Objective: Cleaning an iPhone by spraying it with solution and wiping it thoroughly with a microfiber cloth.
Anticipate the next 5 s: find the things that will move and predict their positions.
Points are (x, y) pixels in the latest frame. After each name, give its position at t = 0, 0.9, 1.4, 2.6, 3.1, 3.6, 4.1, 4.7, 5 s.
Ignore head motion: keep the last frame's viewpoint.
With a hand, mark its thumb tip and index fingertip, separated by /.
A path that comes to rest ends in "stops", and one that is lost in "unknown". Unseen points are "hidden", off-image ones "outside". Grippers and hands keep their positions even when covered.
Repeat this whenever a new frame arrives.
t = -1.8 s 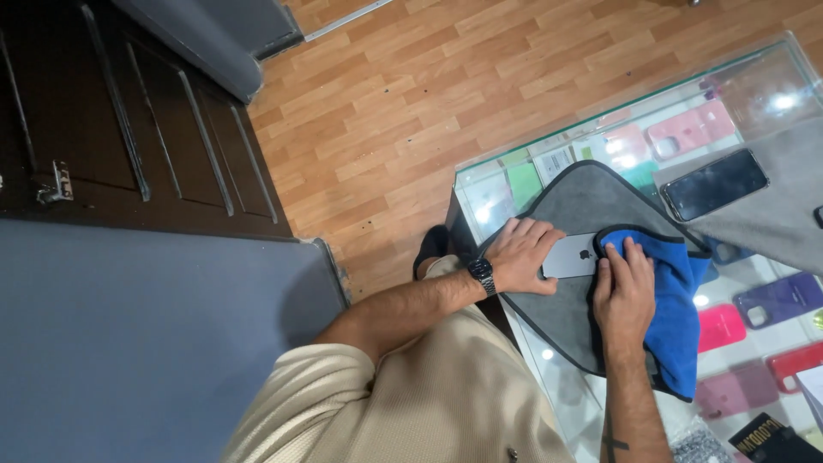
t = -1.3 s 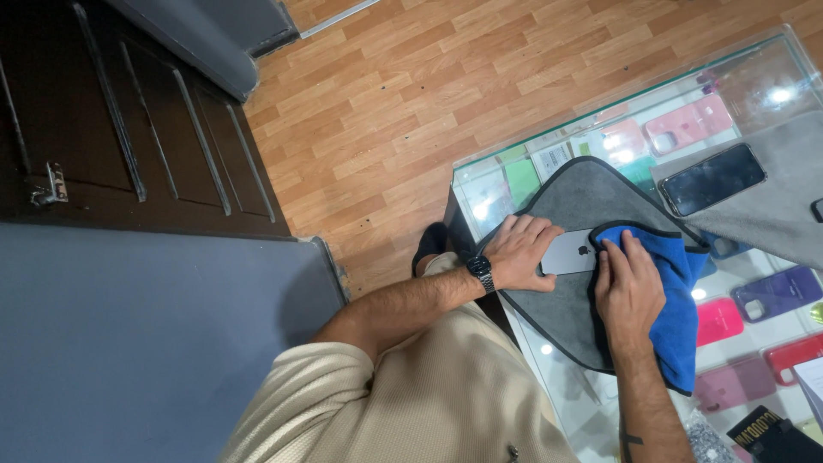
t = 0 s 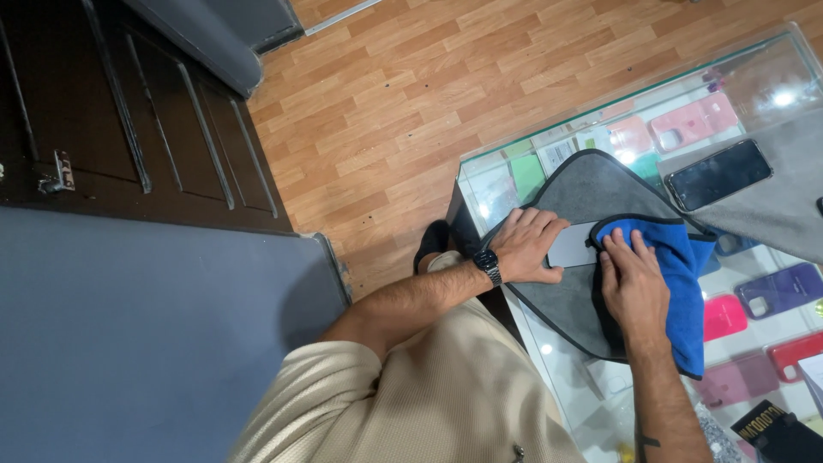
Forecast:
right hand: (603, 254)/(604, 236) (615, 250)/(612, 234) (614, 244)/(615, 229) (614, 240)/(621, 227) (618, 234)/(623, 232) (625, 230)/(632, 234) (619, 226)/(624, 230) (613, 229)/(613, 214) (606, 232)/(609, 217)

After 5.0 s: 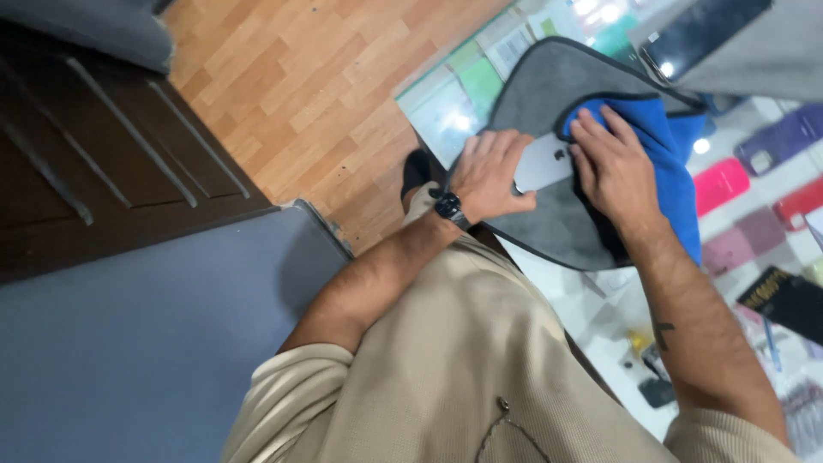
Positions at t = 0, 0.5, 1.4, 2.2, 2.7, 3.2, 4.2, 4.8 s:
blue and gray microfiber cloth: (592, 159) (602, 156) (605, 155) (603, 159) (600, 160) (590, 162) (603, 160) (609, 157)
left hand: (535, 191)/(531, 135) (530, 192)/(529, 139) (535, 189)/(534, 138) (533, 190)/(532, 138) (531, 190)/(534, 126) (528, 185)/(526, 116) (530, 192)/(534, 125) (530, 191)/(533, 135)
right hand: (573, 141)/(574, 123) (610, 139)/(604, 123) (570, 163)/(566, 158) (647, 155)/(636, 142) (574, 158)/(569, 148) (526, 177)/(520, 161) (597, 162)/(597, 146) (585, 155)/(584, 141)

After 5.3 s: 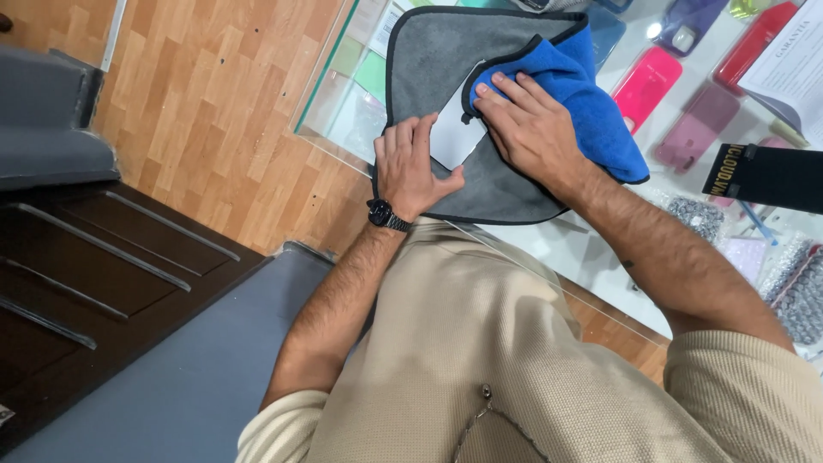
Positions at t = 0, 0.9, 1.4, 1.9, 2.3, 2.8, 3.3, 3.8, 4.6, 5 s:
left hand: (459, 169)/(434, 117) (460, 168)/(437, 116) (462, 170)/(432, 115) (453, 175)/(424, 122) (454, 174)/(425, 120) (453, 172)/(423, 118) (451, 174)/(422, 123) (456, 170)/(426, 119) (455, 169)/(427, 114) (459, 169)/(421, 104)
right hand: (485, 113)/(477, 100) (478, 104)/(477, 73) (479, 106)/(475, 82) (474, 118)/(463, 97) (478, 106)/(468, 79) (476, 109)/(467, 81) (466, 118)/(447, 87) (487, 116)/(477, 90) (449, 173)/(438, 150) (453, 175)/(434, 153)

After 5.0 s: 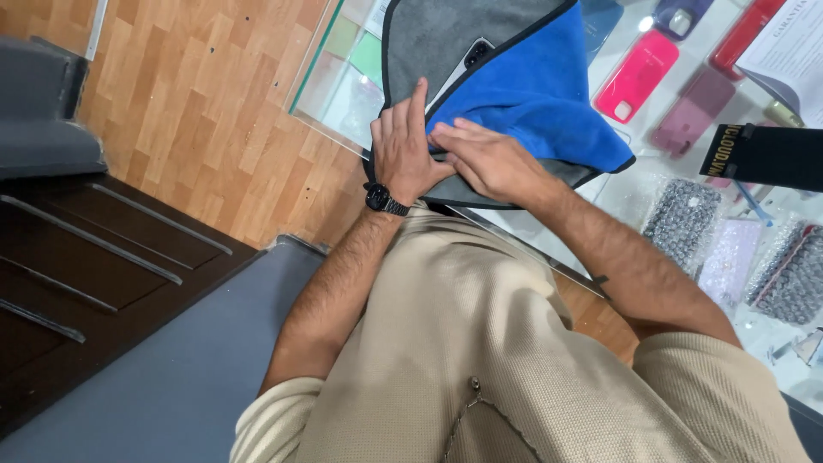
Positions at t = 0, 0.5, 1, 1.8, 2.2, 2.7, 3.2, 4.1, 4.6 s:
silver iPhone: (458, 87) (468, 98) (473, 97) (477, 93) (476, 95) (475, 102) (459, 81) (448, 76) (437, 79)
blue and gray microfiber cloth: (499, 98) (511, 103) (512, 100) (517, 114) (517, 114) (517, 114) (517, 114) (515, 112) (501, 107)
left hand: (458, 150)/(419, 82) (455, 152)/(430, 88) (471, 137)/(450, 65) (473, 133)/(456, 68) (468, 142)/(461, 78) (462, 150)/(452, 73) (421, 101)/(400, 48) (431, 131)/(388, 53) (428, 129)/(390, 54)
right hand: (452, 155)/(434, 133) (542, 108)/(541, 84) (538, 106)/(541, 81) (571, 150)/(581, 122) (599, 228)/(601, 211) (511, 237)/(504, 226) (471, 240)/(464, 225) (514, 117)/(516, 102) (437, 109)/(436, 81)

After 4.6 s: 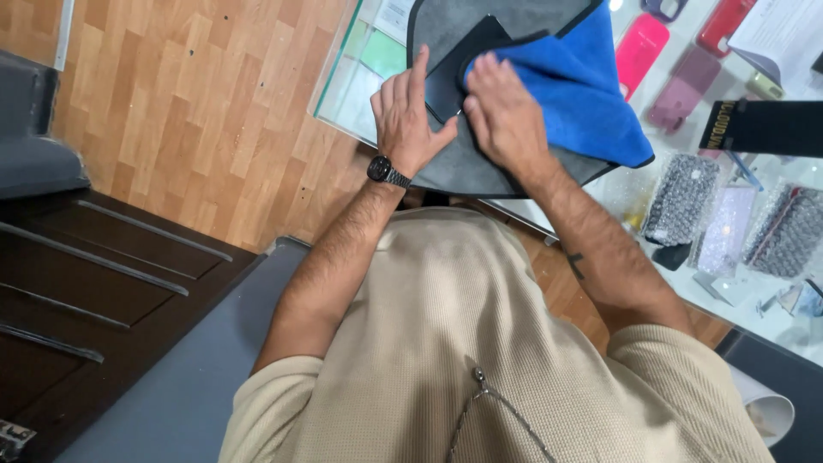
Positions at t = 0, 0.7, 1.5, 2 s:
right hand: (471, 99)/(469, 72) (491, 64)/(483, 43) (541, 71)/(540, 44) (520, 95)/(520, 71)

